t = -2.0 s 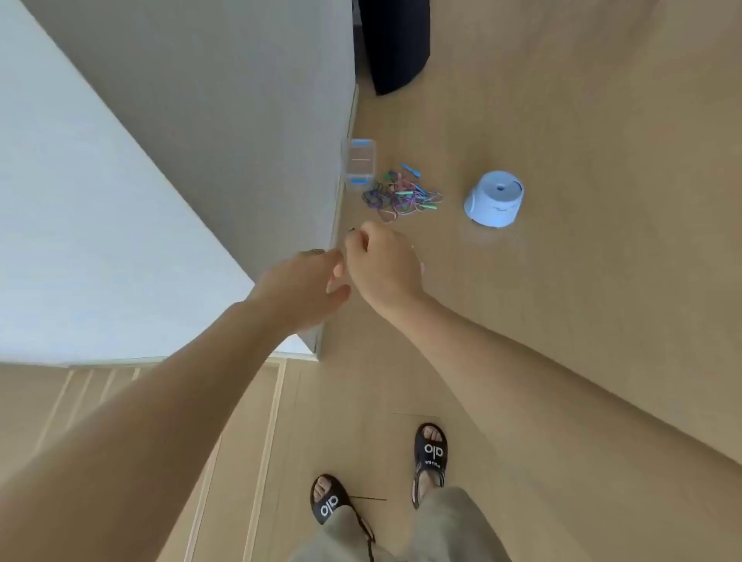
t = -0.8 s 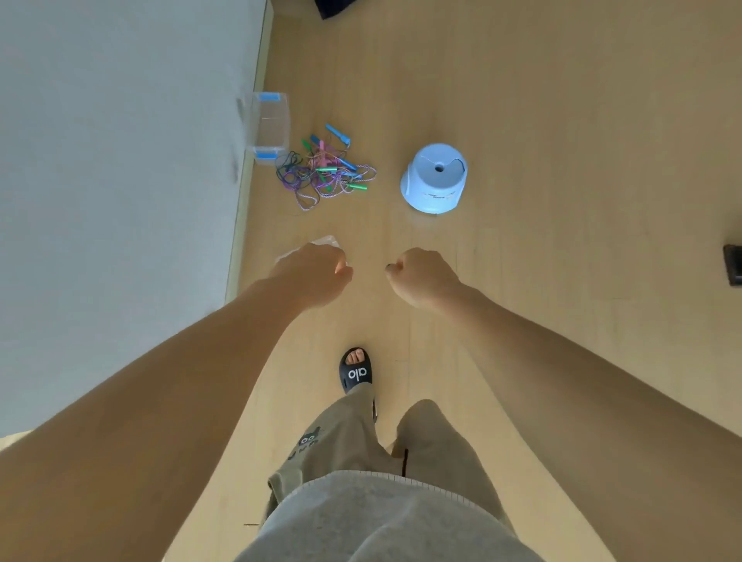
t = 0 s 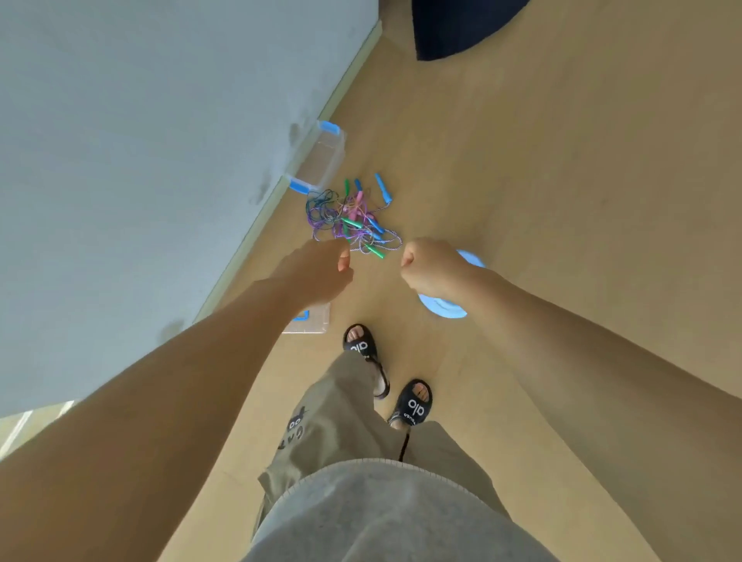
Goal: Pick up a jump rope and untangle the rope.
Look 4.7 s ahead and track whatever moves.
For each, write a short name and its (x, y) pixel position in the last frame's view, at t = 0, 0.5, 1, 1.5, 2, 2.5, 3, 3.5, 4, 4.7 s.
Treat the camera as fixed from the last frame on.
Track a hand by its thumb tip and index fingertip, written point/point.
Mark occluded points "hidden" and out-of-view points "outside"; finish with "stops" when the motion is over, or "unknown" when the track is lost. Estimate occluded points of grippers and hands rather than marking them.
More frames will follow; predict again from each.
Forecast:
teal jump rope with green handles: (327, 206) (327, 206) (327, 206) (327, 206) (327, 206) (324, 203) (329, 170) (323, 174) (308, 166) (287, 159)
left hand: (346, 268)/(345, 272) (326, 145)/(328, 146) (312, 135)/(316, 133) (341, 192)/(339, 193) (340, 207)/(338, 207) (342, 211)/(325, 197) (343, 178)/(338, 186) (336, 149)/(335, 153) (324, 159)/(323, 167) (309, 161)/(309, 176)
right hand: (419, 269)/(411, 273) (384, 116)/(388, 125) (347, 108)/(353, 107) (353, 178)/(351, 181) (350, 205)/(346, 202) (336, 196)/(343, 194) (349, 134)/(357, 128) (347, 153)/(341, 151) (334, 152)/(328, 157) (342, 155)/(329, 156)

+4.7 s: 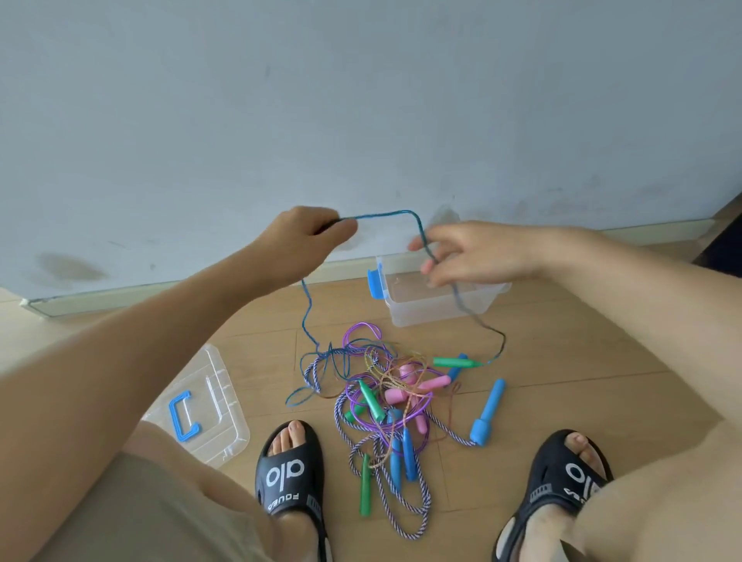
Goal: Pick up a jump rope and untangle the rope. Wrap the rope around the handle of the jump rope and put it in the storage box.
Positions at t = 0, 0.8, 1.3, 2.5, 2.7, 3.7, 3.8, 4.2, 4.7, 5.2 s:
teal jump rope with green handles: (365, 217) (406, 227) (390, 243) (412, 282) (405, 277) (387, 223) (390, 229) (379, 226) (357, 240) (359, 233)
left hand: (353, 224)/(319, 245) (402, 202)/(369, 221) (314, 193)/(305, 177) (371, 246)/(371, 252) (377, 242)/(382, 235) (295, 298)/(302, 266) (349, 277)/(358, 232) (344, 240)/(333, 253) (350, 269)/(354, 236) (338, 235)/(345, 258)
right hand: (431, 280)/(410, 259) (376, 309)/(358, 258) (400, 255)/(412, 279) (399, 213)/(387, 212) (391, 205)/(385, 208) (403, 219)/(398, 225) (393, 222)/(384, 226) (376, 233)/(390, 241) (372, 216)/(384, 236) (371, 228)/(381, 251)

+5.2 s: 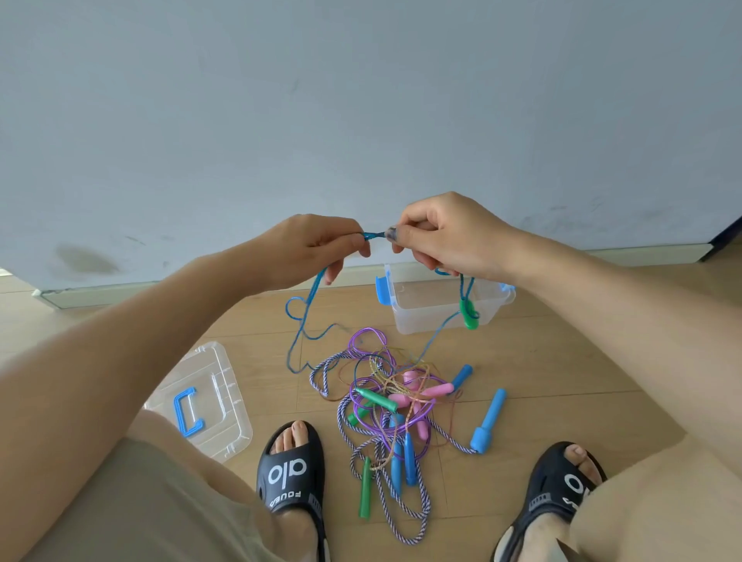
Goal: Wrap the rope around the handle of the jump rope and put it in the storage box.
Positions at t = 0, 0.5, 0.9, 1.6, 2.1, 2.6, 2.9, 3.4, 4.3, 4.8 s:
teal jump rope with green handles: (377, 236) (373, 254) (398, 291) (394, 237) (399, 302) (385, 254) (395, 304) (379, 254) (422, 290) (393, 299)
left hand: (361, 236)/(366, 259) (287, 265)/(287, 280) (385, 250)/(372, 249) (288, 226)/(278, 244) (386, 245)/(377, 253) (271, 290)/(268, 287) (378, 242)/(364, 259) (342, 266)/(327, 273) (422, 291)/(407, 255) (421, 277)/(412, 307)
right hand: (392, 231)/(400, 253) (401, 230)/(410, 251) (389, 225)/(393, 248) (415, 221)/(420, 242) (386, 212)/(390, 237) (398, 224)/(400, 247) (381, 217)/(382, 244) (387, 225)/(393, 249) (400, 202)/(401, 201) (450, 188)/(448, 185)

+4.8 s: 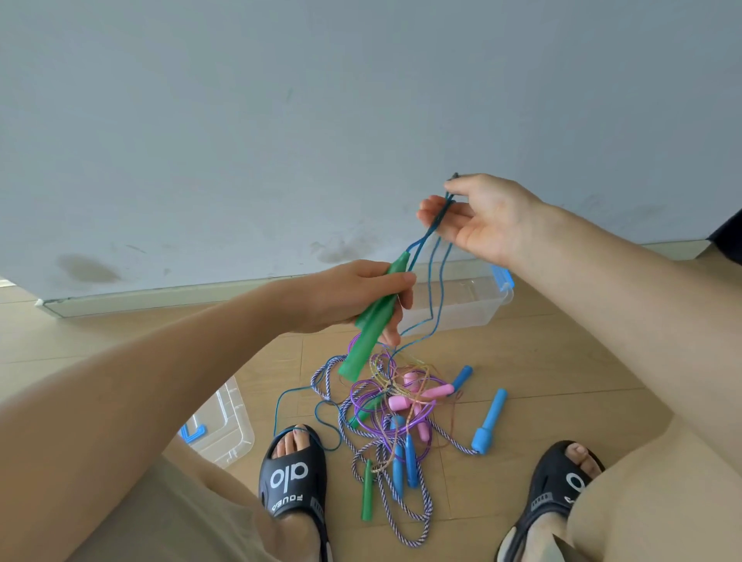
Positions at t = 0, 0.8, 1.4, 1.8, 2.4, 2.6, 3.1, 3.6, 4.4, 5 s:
teal jump rope with green handles: (388, 301) (376, 282) (369, 267) (365, 268) (368, 228) (365, 227) (348, 229) (374, 290) (386, 289) (355, 207)
left hand: (414, 278)/(406, 308) (397, 285)/(388, 303) (385, 271)/(368, 293) (383, 278)/(358, 297) (376, 242)/(347, 232) (376, 234)/(346, 237) (355, 238)/(331, 262) (401, 293)/(353, 282) (396, 282)/(364, 304) (344, 180)/(350, 236)
right hand: (442, 191)/(440, 188) (399, 221)/(387, 248) (399, 260)/(409, 269) (389, 253)/(406, 269) (396, 211)/(401, 240) (396, 203)/(396, 238) (393, 253)/(386, 259) (385, 271)/(409, 285) (374, 268)/(389, 278) (390, 234)/(388, 254)

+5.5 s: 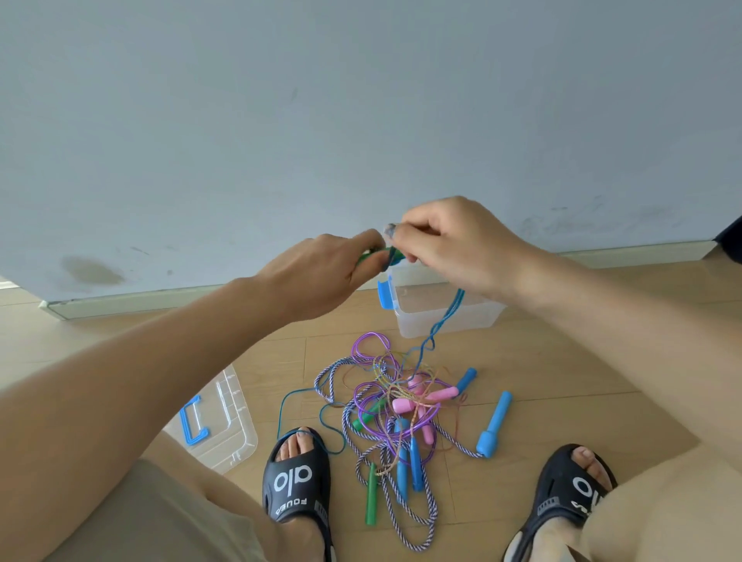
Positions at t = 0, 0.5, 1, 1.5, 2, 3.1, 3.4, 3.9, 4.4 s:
teal jump rope with green handles: (388, 256) (400, 274) (392, 252) (362, 236) (376, 278) (363, 232) (367, 266) (417, 290) (403, 237)
left hand: (386, 249)/(370, 255) (400, 283)/(376, 279) (386, 271)/(379, 256) (358, 252)/(339, 260) (373, 281)/(357, 281) (364, 251)/(343, 264) (345, 274)/(327, 284) (396, 283)/(376, 279) (401, 253)/(376, 270)
right hand: (390, 228)/(424, 257) (390, 219)/(424, 247) (379, 221)/(416, 240) (386, 261)/(392, 296) (385, 273)/(418, 294) (390, 264)/(407, 299) (384, 279)/(414, 299) (394, 241)/(427, 259) (411, 250)/(424, 275)

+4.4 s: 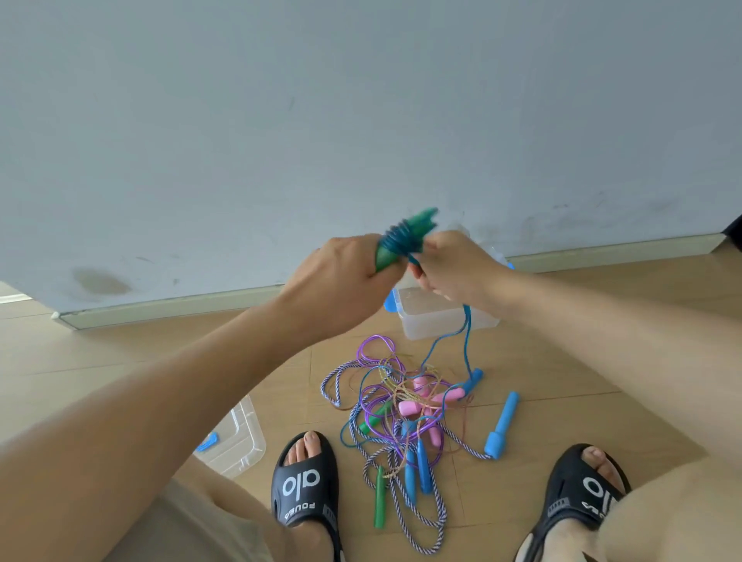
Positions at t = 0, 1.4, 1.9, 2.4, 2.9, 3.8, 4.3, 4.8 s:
teal jump rope with green handles: (401, 240) (386, 244) (370, 282) (416, 289) (366, 239) (407, 305) (372, 246) (402, 306)
left hand: (399, 255)/(374, 273) (366, 269)/(348, 274) (348, 284)/(341, 276) (402, 305)/(385, 297) (354, 267)/(352, 265) (377, 315)/(370, 318) (358, 278)/(351, 278) (370, 313)/(372, 316)
right hand: (410, 252)/(423, 277) (395, 269)/(419, 300) (378, 264)/(420, 278) (375, 253)/(420, 264) (384, 265)/(409, 300) (373, 250)/(429, 250) (403, 253)/(433, 283) (369, 242)/(426, 249)

